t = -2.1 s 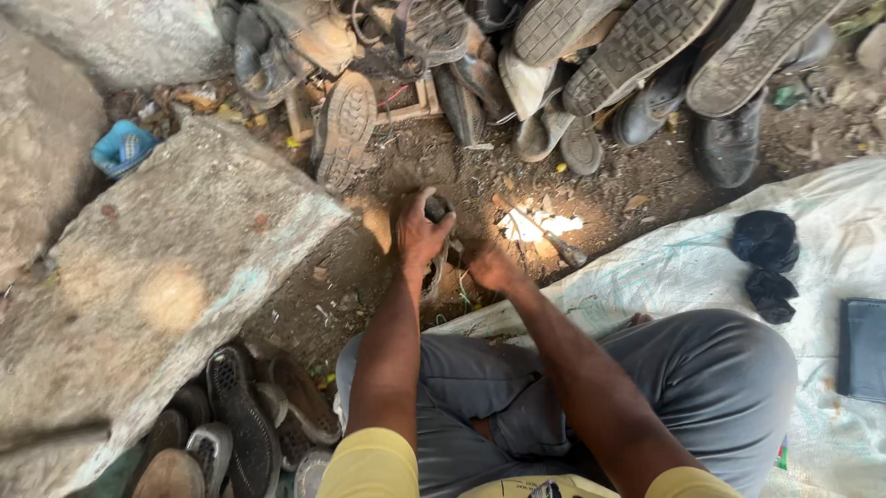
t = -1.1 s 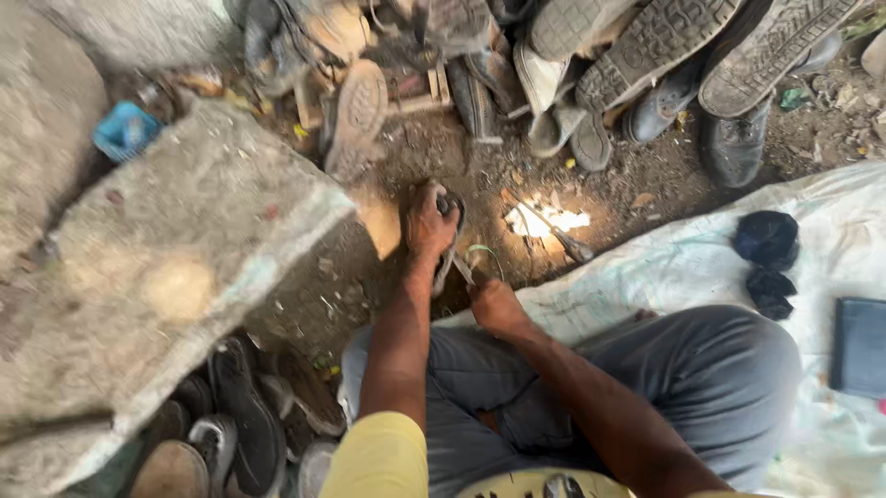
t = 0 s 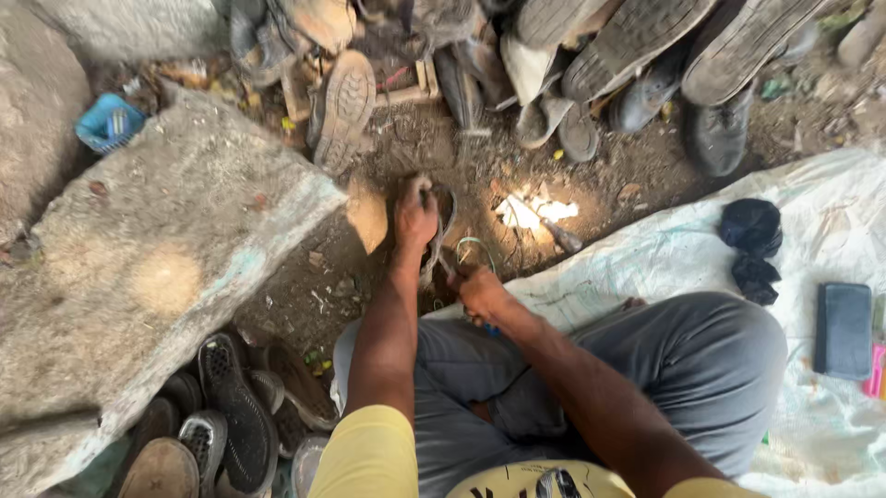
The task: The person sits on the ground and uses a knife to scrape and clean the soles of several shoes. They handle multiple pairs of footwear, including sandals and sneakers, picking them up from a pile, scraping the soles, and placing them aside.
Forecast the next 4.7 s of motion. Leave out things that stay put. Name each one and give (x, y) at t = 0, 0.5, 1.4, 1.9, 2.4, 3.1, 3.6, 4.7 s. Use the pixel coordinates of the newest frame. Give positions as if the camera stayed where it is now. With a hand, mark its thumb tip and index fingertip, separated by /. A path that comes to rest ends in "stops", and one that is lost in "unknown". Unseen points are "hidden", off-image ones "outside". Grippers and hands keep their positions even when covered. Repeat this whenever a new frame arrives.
blue-handled knife: (455, 273) (476, 256) (448, 270) (450, 285) (446, 276) (480, 273) (499, 244) (473, 240)
dark worn shoe sole: (436, 225) (435, 233) (436, 230) (438, 238) (435, 233) (444, 225) (447, 210) (440, 210)
left hand: (430, 191)/(426, 179) (432, 208)/(417, 176) (417, 202)/(419, 181) (418, 203)/(420, 186) (417, 200)/(417, 184) (432, 190)/(403, 180) (440, 196)/(405, 164) (431, 199)/(407, 165)
right hand: (454, 280)/(455, 274) (481, 266)/(486, 258) (456, 291)/(458, 293) (448, 296)/(453, 296) (443, 288)/(443, 285) (485, 279)/(484, 285) (499, 253)/(499, 231) (474, 250)/(473, 244)

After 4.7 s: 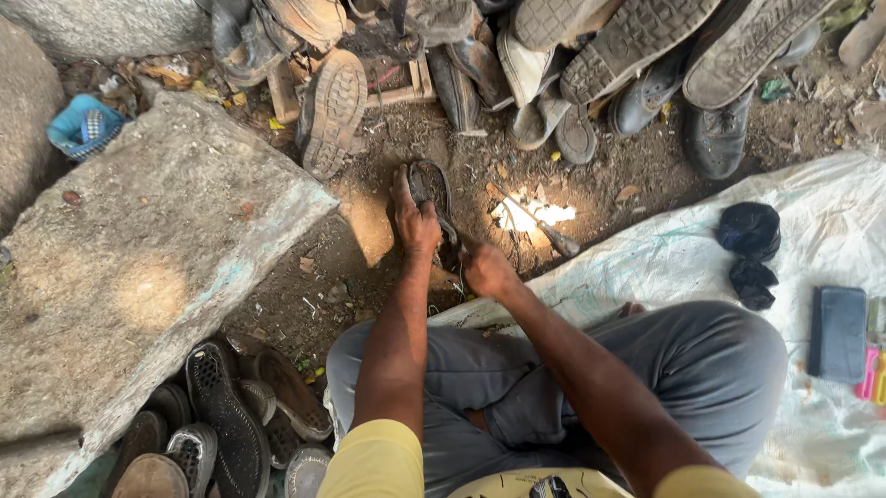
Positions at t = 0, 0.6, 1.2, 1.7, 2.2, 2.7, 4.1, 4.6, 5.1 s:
blue-handled knife: (468, 245) (469, 283) (464, 288) (478, 287) (575, 255) hidden (529, 286) (522, 291) (522, 283)
dark worn shoe sole: (435, 214) (434, 218) (435, 207) (438, 209) (443, 204) (443, 204) (260, 341) outside outside
dark worn shoe upper: (415, 210) (418, 204) (420, 199) (412, 190) (386, 190) outside hidden hidden hidden
left hand: (425, 202)/(401, 168) (428, 194)/(403, 168) (424, 193)/(400, 164) (414, 195)/(396, 161) (362, 200)/(347, 176) outside (284, 417)/(238, 414) (148, 463)/(106, 465) (537, 79)/(491, 68)
right hand: (469, 255)/(467, 248) (470, 290)/(468, 284) (458, 317)/(460, 287) (489, 308)/(507, 309) (581, 286)/(575, 253) (542, 295)/(538, 284) (533, 311)/(536, 284) (525, 318)/(532, 299) (526, 294)/(527, 270)

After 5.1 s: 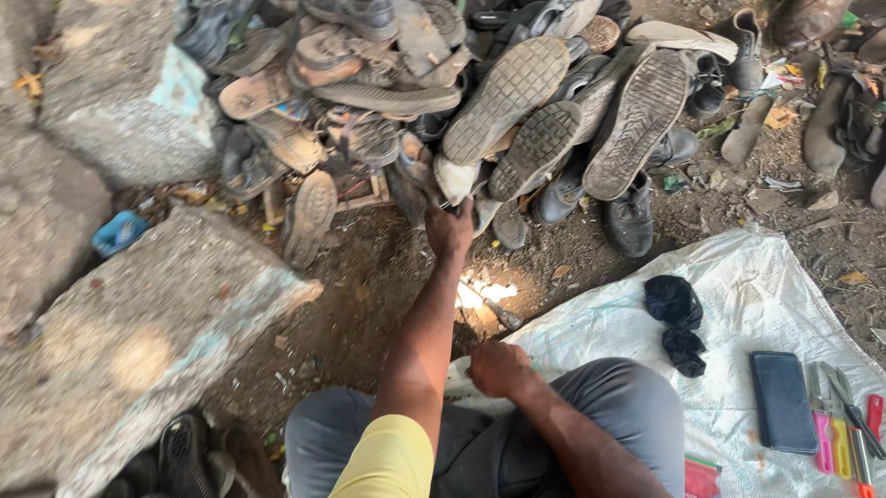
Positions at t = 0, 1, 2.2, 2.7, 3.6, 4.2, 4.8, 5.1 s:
blue-handled knife: (462, 361) (467, 350) (459, 348) (456, 348) (464, 328) (437, 308) stops
white lace-up sneaker: (454, 180) (370, 321) (388, 323) (388, 323) (385, 289) (389, 286) (390, 295) (403, 294)
pale crumpled sock: hidden (348, 289) (387, 234) (734, 300) stops
left hand: (464, 193)/(427, 187) (400, 345)/(381, 313) (353, 218)/(359, 218) (438, 268)/(456, 242) (405, 292)/(377, 275) (405, 286)/(379, 270) (403, 284)/(389, 279) (417, 301)/(405, 285)
right hand: (467, 371)/(470, 349) (488, 367)/(492, 362) (477, 360)/(476, 355) (476, 360)/(474, 347) (473, 339)/(477, 349) (446, 319)/(445, 319) (447, 317)/(447, 316) (438, 307)/(435, 309)

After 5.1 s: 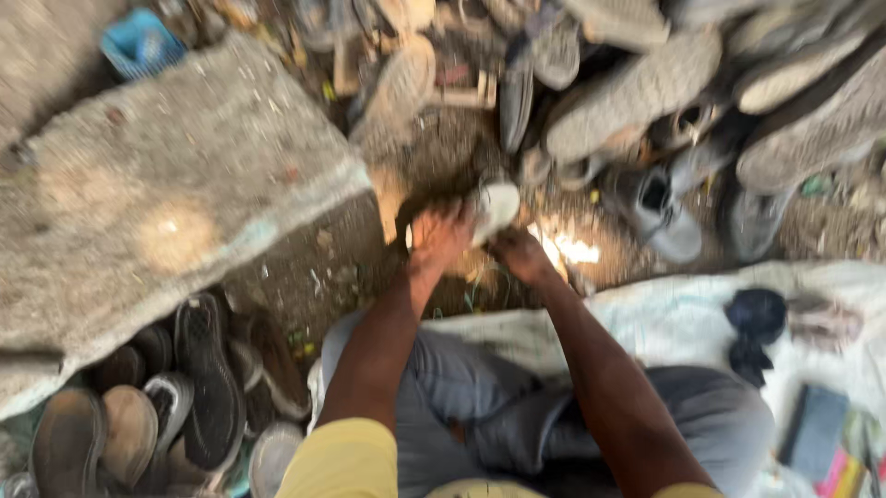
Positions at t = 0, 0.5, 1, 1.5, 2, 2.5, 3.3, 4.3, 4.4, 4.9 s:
blue-handled knife: (490, 245) (478, 255) (477, 266) (446, 302) (496, 285) (487, 269) (466, 280) (463, 300) (460, 293) (454, 298)
left hand: (482, 229)/(469, 207) (476, 217)/(459, 202) (480, 212)/(462, 194) (475, 210)/(460, 195) (467, 216)/(447, 228) (463, 213)/(450, 224) (464, 217)/(450, 227) (466, 212)/(447, 240) stops
right hand: (494, 239)/(487, 240) (480, 260)/(475, 270) (475, 268)/(471, 273) (447, 312)/(444, 310) (498, 290)/(501, 288) (488, 279)/(486, 280) (467, 291)/(462, 288) (461, 306)/(464, 297) (458, 292)/(461, 291) (453, 295)/(459, 284)

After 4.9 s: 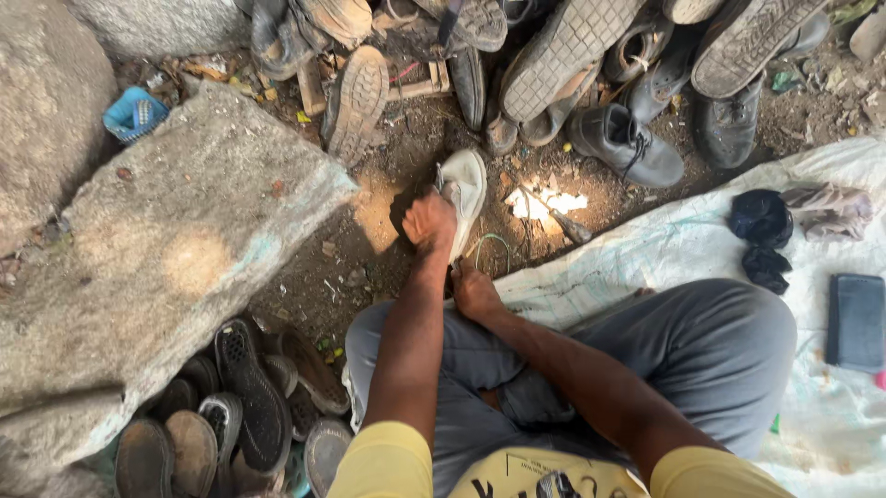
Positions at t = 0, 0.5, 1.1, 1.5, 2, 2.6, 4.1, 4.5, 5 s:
blue-handled knife: (458, 270) (469, 274) (478, 257) (484, 268) (484, 269) (480, 259) (493, 240) (493, 247) (488, 238)
white lace-up sneaker: (455, 202) (449, 208) (443, 212) (446, 203) (447, 203) (447, 194) (428, 220) stops
left hand: (449, 185)/(439, 210) (442, 191)/(429, 205) (476, 237)/(461, 230) (475, 195)/(470, 198) (470, 189)/(462, 201) (470, 175)/(460, 188) (489, 236)/(474, 199) (477, 213)/(468, 203) (479, 200)/(466, 197)
right hand: (456, 267)/(461, 257) (467, 279)/(470, 277) (475, 260)/(477, 261) (484, 270)/(486, 257) (481, 267)/(482, 267) (472, 261)/(475, 277) (494, 246)/(497, 241) (492, 252)/(496, 248) (486, 247)/(489, 247)

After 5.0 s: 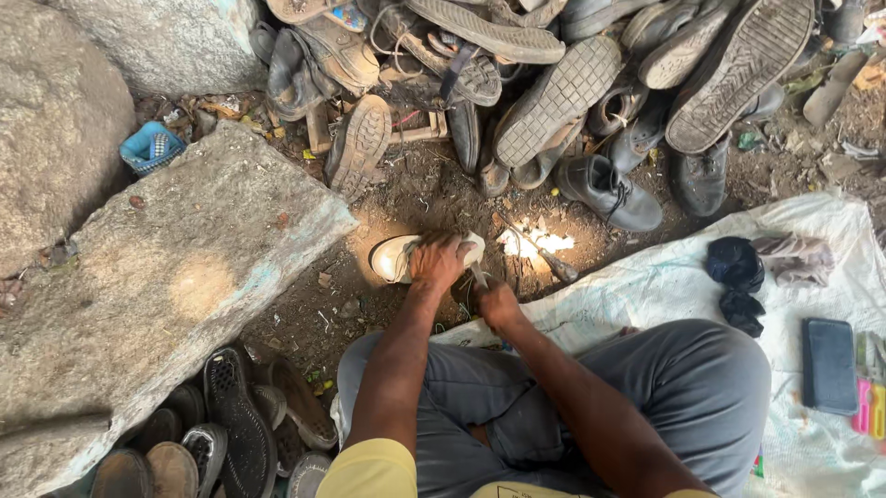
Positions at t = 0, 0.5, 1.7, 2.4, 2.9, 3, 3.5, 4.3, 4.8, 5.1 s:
blue-handled knife: (480, 279) (486, 267) (470, 280) (466, 282) (465, 298) (467, 293) (476, 270) (478, 308) (475, 330) (469, 324)
white lace-up sneaker: (426, 257) (435, 279) (436, 267) (438, 268) (439, 265) (439, 265) (453, 264) (448, 260) stops
left hand: (472, 243)/(460, 241) (470, 245)/(452, 244) (452, 228)/(442, 238) (444, 230)/(438, 249) (454, 226)/(441, 236) (476, 259)/(432, 236) (451, 241)/(439, 246) (446, 237)/(438, 246) (446, 238)/(438, 247) (437, 231)/(432, 245)
right hand: (479, 288)/(482, 288) (486, 278)/(490, 275) (472, 281)/(476, 280) (464, 287)/(467, 286) (465, 307)/(468, 306) (465, 303)/(467, 299) (481, 277)/(481, 270) (473, 309)/(476, 312) (469, 334)/(469, 343) (465, 334)/(464, 340)

